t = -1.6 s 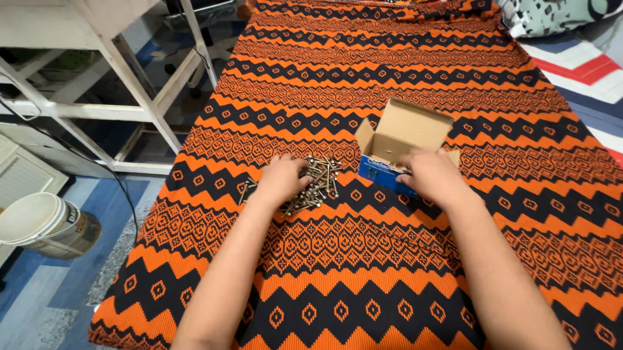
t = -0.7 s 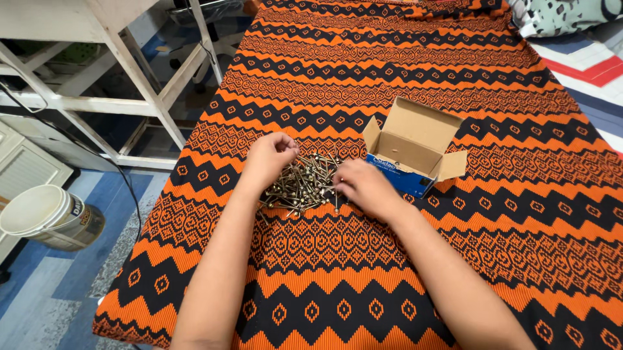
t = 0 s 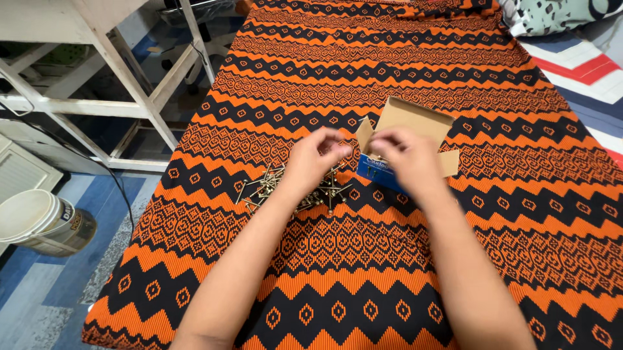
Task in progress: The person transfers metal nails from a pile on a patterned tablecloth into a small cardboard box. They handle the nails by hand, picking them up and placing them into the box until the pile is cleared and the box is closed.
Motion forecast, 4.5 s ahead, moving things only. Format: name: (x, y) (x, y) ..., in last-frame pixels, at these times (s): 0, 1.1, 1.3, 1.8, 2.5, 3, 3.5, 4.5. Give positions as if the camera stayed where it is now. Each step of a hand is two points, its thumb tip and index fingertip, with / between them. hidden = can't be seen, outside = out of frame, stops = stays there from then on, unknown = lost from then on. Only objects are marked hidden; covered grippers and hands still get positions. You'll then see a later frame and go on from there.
metal nail: hidden hidden hidden hidden (311, 158) (375, 138) hidden hidden
left hand: (347, 152)/(340, 143) (338, 174)/(334, 166) (340, 174)/(338, 171) (308, 169)/(308, 156) (308, 155)/(305, 149) (312, 142)/(310, 132) (294, 176)/(290, 169) (324, 156)/(322, 155)
right hand: (375, 145)/(378, 139) (402, 134)/(403, 130) (384, 148)/(386, 143) (403, 135)/(409, 130) (310, 169)/(310, 160) (372, 141)/(376, 126) (395, 132)/(402, 119) (358, 153)/(358, 140)

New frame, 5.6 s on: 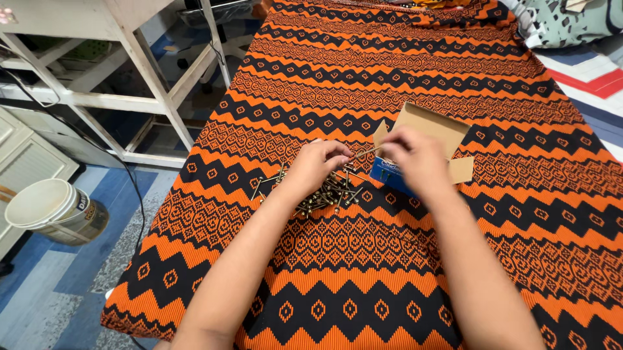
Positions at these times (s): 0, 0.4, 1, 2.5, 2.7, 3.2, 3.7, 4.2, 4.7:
left hand: (346, 161)/(347, 156) (335, 166)/(332, 163) (340, 175)/(338, 171) (339, 191)/(339, 185) (351, 179)/(349, 178) (336, 162)/(337, 154) (360, 159)/(355, 154) (323, 169)/(321, 168) (356, 148)/(357, 148)
right hand: (386, 148)/(386, 144) (408, 147)/(407, 135) (411, 147)/(418, 132) (423, 142)/(430, 121) (382, 168)/(380, 154) (423, 152)/(430, 132) (362, 162)/(361, 154) (385, 154)/(386, 141) (358, 157)/(357, 148)

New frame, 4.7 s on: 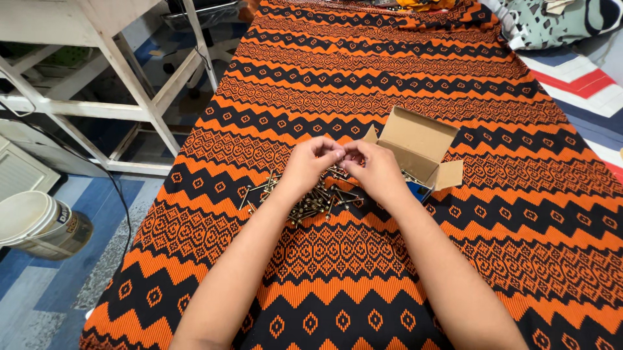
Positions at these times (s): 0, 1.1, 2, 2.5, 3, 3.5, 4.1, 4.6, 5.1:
metal nail: hidden hidden (350, 215) (346, 210) (374, 168) hidden hidden hidden hidden
left hand: (342, 152)/(343, 152) (353, 191)/(352, 175) (335, 163)/(336, 157) (315, 167)/(317, 164) (352, 159)/(348, 152) (343, 201)/(344, 194) (295, 181)/(302, 174) (294, 189)/(294, 188) (293, 187)/(291, 183)
right hand: (344, 162)/(343, 152) (407, 143)/(407, 136) (363, 200)/(354, 191) (359, 219)/(361, 215) (361, 172)/(357, 145) (404, 143)/(409, 124) (407, 148)/(415, 124) (312, 187)/(309, 174) (401, 134)/(404, 127)

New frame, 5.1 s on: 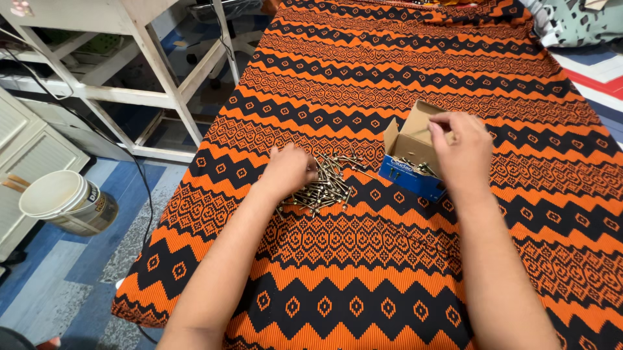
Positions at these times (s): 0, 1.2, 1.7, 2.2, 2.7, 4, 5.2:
left hand: (314, 177)/(312, 173) (370, 149)/(369, 141) (314, 181)/(313, 180) (332, 162)/(338, 152) (342, 165)/(338, 165) (371, 155)/(368, 148) (356, 165)/(359, 160)
right hand: (428, 128)/(431, 121) (364, 159)/(365, 139) (410, 144)/(414, 126) (410, 135)/(416, 129) (367, 169)/(368, 153) (374, 157)/(374, 148) (430, 141)/(438, 130)

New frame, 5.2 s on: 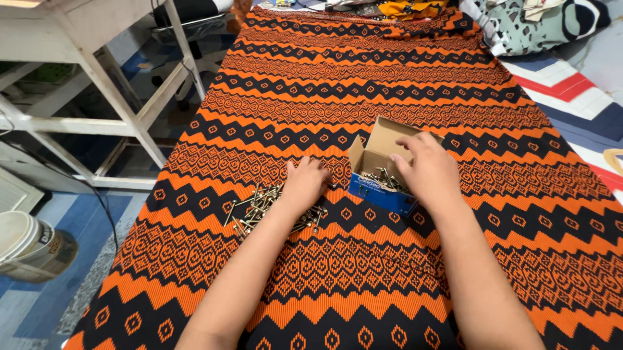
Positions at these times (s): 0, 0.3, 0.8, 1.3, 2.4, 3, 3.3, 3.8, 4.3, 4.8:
left hand: (326, 183)/(329, 178) (348, 173)/(341, 170) (328, 181)/(327, 175) (350, 158)/(355, 140) (320, 177)/(319, 174) (314, 167)/(309, 153) (315, 163)/(311, 161) (308, 164)/(312, 162) (320, 172)/(319, 171) (315, 175)/(314, 173)
right hand: (393, 157)/(400, 146) (358, 172)/(362, 159) (399, 151)/(406, 140) (368, 160)/(362, 151) (399, 161)/(406, 150) (392, 154)/(396, 147) (379, 163)/(382, 152) (394, 151)/(403, 142) (332, 180)/(333, 166) (389, 157)/(392, 148)

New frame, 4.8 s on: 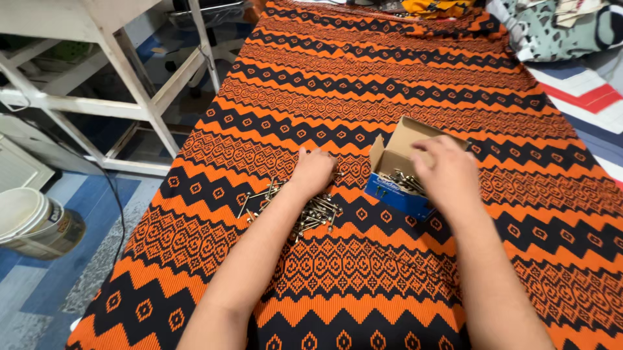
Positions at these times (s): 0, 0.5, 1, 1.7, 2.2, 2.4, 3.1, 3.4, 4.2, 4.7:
left hand: (332, 170)/(331, 169) (362, 148)/(362, 141) (328, 157)/(325, 156) (331, 171)/(328, 170) (322, 173)/(314, 165) (321, 170)/(313, 169) (320, 168)/(317, 163) (319, 166)/(321, 166) (335, 186)/(331, 186) (334, 181)/(340, 181)
right hand: (414, 157)/(418, 147) (407, 147)/(406, 136) (370, 171)/(371, 156) (400, 162)/(406, 155) (415, 156)/(426, 155) (404, 161)/(416, 148) (420, 155)/(429, 142) (393, 159)/(394, 151) (414, 154)/(415, 144) (421, 149)/(420, 141)

